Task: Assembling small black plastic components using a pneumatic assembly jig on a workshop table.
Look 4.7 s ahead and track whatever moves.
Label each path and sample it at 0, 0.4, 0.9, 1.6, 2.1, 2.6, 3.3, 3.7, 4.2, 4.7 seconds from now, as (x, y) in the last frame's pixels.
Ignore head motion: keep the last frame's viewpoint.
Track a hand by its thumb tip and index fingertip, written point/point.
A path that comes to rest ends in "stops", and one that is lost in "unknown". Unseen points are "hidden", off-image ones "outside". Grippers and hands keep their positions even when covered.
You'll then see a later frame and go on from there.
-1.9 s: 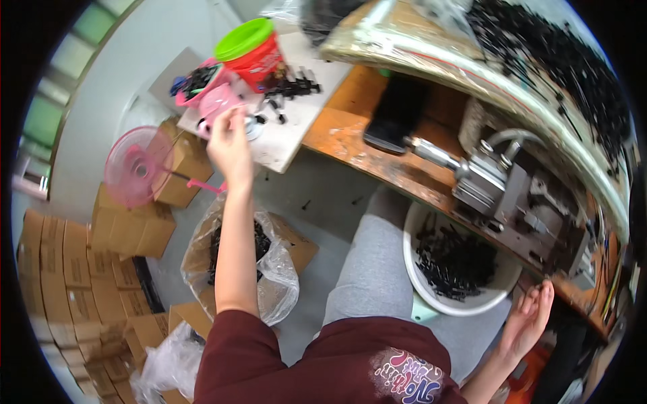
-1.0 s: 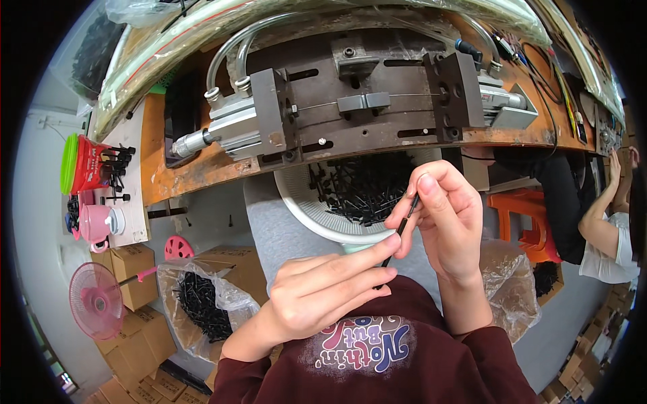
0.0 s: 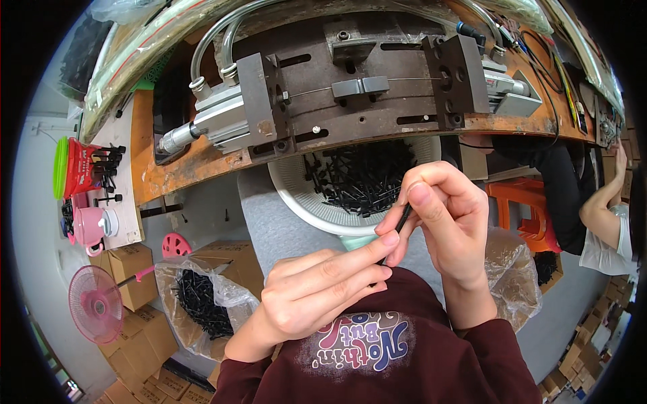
black plastic stem with cap: (399, 225) (399, 176) (361, 80) (388, 159) hidden hidden hidden hidden hidden hidden
black plastic stem with cap: hidden hidden hidden hidden hidden hidden hidden hidden (371, 103) (361, 84)
black plastic stem with cap: hidden hidden hidden hidden hidden hidden hidden hidden (527, 58) (516, 93)
left hand: (379, 287)/(379, 266) (382, 249)/(384, 225) (378, 156)/(374, 132) (387, 222)/(386, 195) (366, 258)/(367, 241) (349, 238)/(348, 226) (370, 237)/(372, 206) (374, 155)/(350, 74) (381, 185)/(378, 146) (375, 157)/(372, 131)
right hand: (420, 185)/(401, 194) (396, 197)/(387, 191) (437, 197)/(427, 185) outside outside outside unknown

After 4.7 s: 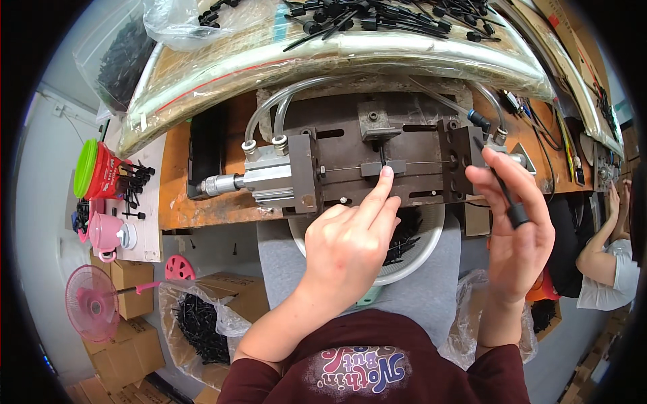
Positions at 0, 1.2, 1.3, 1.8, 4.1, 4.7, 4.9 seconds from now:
black plastic stem with cap: (502, 187) (382, 158) (381, 157) hidden hidden hidden hidden
black plastic stem with cap: hidden (337, 22) (339, 22) (411, 212) (385, 157) (403, 235) hidden
bunch of black plastic stems: hidden hidden hidden hidden (398, 19) (418, 18) outside
left hand: (388, 225)/(388, 204) (295, 23)/(302, 11) (293, 21)/(294, 9) (339, 175)/(368, 149) (388, 223)/(388, 206) (398, 286)/(397, 268) (392, 293)/(390, 272)
right hand: (516, 231)/(503, 159) (399, 222)/(397, 212) (399, 222)/(398, 212) (422, 266)/(433, 190) (428, 27)/(402, 6) (434, 29)/(428, 17) (433, 4)/outside

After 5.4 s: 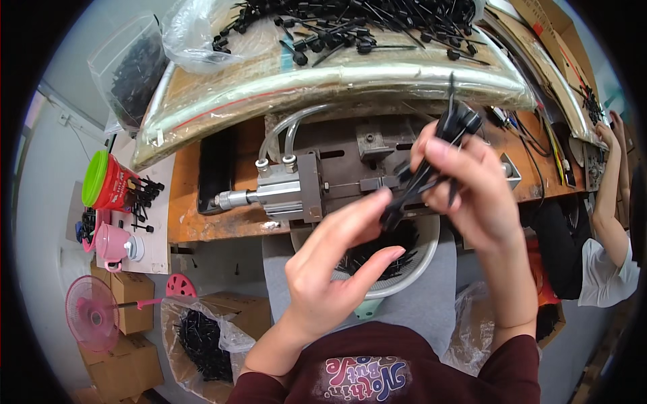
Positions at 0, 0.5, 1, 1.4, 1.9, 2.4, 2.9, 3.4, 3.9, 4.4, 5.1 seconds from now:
bunch of black plastic stems: (437, 154) (476, 193) (465, 206) (446, 215) (479, 214) (488, 230) (437, 253) (461, 249) (465, 233) (438, 255) (466, 247)
black plastic stem with cap: hidden (374, 190) (380, 175) (383, 194) hidden hidden hidden hidden hidden hidden hidden
black plastic stem with cap: hidden hidden hidden hidden (387, 200) (380, 178) (383, 194) hidden hidden hidden hidden
black plastic stem with cap: hidden hidden hidden hidden hidden hidden hidden (384, 193) (376, 240) (357, 274) (393, 264)
black plastic stem with cap: hidden hidden hidden hidden hidden hidden hidden hidden hidden (412, 232) (381, 178)
left hand: (391, 254)/(380, 211) (376, 250)/(381, 227) (385, 234)/(386, 215) (416, 260)/(417, 238) (390, 257)/(396, 230) (387, 232)/(385, 216) (412, 276)/(415, 243) (387, 246)/(390, 223) (382, 257)/(364, 204) (407, 286)/(404, 250) (383, 237)/(385, 216)
right hand: (438, 139)/(421, 142) (449, 199)/(444, 193) (467, 203)/(448, 189) (443, 214)/(424, 194) (475, 207)/(454, 193) (473, 229)/(480, 211) (416, 251)/(419, 227) (432, 229)/(434, 212) (437, 238)/(435, 225) (423, 244)/(422, 219) (439, 234)/(446, 219)

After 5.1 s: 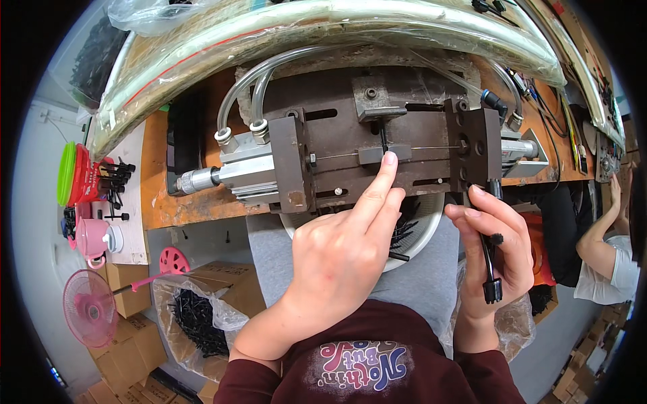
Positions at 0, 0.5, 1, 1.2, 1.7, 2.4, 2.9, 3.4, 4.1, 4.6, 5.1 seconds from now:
bunch of black plastic stems: (490, 247) (458, 244) (495, 225) (495, 235) (481, 230) hidden hidden hidden hidden hidden hidden
black plastic stem with cap: (397, 257) (375, 329) (390, 259) (391, 257) (374, 249) (378, 272) (369, 283) (358, 294) hidden hidden (141, 176)
black plastic stem with cap: (385, 147) (388, 168) hidden hidden hidden hidden hidden hidden hidden hidden hidden
black plastic stem with cap: hidden (446, 265) (378, 155) (384, 150) (383, 149) hidden hidden hidden hidden hidden hidden
black plastic stem with cap: hidden hidden hidden hidden hidden (392, 166) (385, 145) hidden hidden hidden hidden
black plastic stem with cap: hidden hidden hidden hidden hidden (469, 219) (476, 222) (413, 204) (388, 144) (370, 191) hidden
left hand: (386, 221)/(389, 196) (432, 303)/(441, 269) (387, 223)/(390, 203) (389, 223)/(392, 201) (388, 220)/(388, 197) (394, 243)/(397, 216) (390, 218)/(388, 198) (395, 258)/(408, 236) (386, 219)/(389, 201) (198, 239)/(230, 214) (139, 172)/(138, 167)
right hand: (457, 224)/(469, 209) (450, 220)/(453, 198) (516, 207)/(487, 217) (524, 208)/(482, 232) (465, 217)/(449, 209) (459, 211)/(452, 202) (470, 219)/(466, 207) (439, 148)/(435, 131) outside outside outside

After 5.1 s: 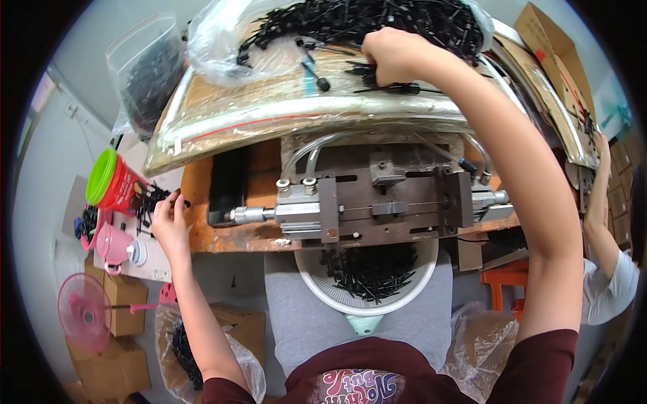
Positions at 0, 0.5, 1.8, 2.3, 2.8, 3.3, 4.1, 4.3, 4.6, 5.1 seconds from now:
bunch of black plastic stems: (379, 77) (359, 41) (471, 116) (492, 138) (502, 193) (500, 216) (470, 251) (462, 264) (485, 246) (472, 257)
black plastic stem with cap: hidden hidden hidden (423, 209) (402, 200) (411, 220) (394, 213) (397, 216) hidden hidden
black plastic stem with cap: hidden hidden hidden hidden hidden hidden (430, 250) (424, 275) (394, 228) (392, 204)
left hand: (180, 197)/(178, 192) (162, 194)/(142, 183) (444, 179)/(418, 124) (408, 228)/(420, 208) (428, 231)/(425, 210) (409, 273)/(417, 252) (399, 268)/(402, 232) (410, 305)/(416, 259) (396, 279)/(400, 254) (396, 255)/(395, 238)
right hand: (388, 76)/(381, 64) (357, 55)/(362, 33) (489, 98)/(475, 94) (515, 135)/(501, 121) (526, 187)/(512, 168) (520, 205)/(510, 191) (483, 238)/(473, 233) (476, 247)/(467, 242) (499, 233)/(489, 228) (482, 241)/(474, 239)

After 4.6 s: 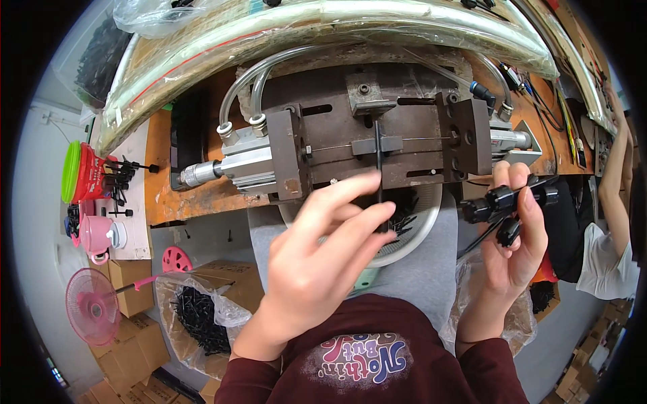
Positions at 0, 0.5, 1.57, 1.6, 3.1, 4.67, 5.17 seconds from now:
bunch of black plastic stems: (505, 205) (488, 220) (467, 233) (467, 232) (474, 233) (482, 227) (457, 227)
black plastic stem with cap: (380, 174) (378, 140) hidden hidden hidden hidden hidden
black plastic stem with cap: hidden hidden hidden hidden hidden (376, 147) (380, 161)
left hand: (386, 242)/(389, 211) (387, 208)/(384, 186) (384, 222)/(382, 203) (382, 217)/(381, 201) (402, 326)/(403, 283) (383, 212)/(385, 193) (420, 253)/(415, 214)
right hand: (525, 189)/(511, 181) (504, 199)/(492, 194) (468, 225)/(468, 218) (471, 225)/(471, 217) (491, 218)/(478, 212) (457, 208)/(468, 196) (439, 230)/(449, 209)

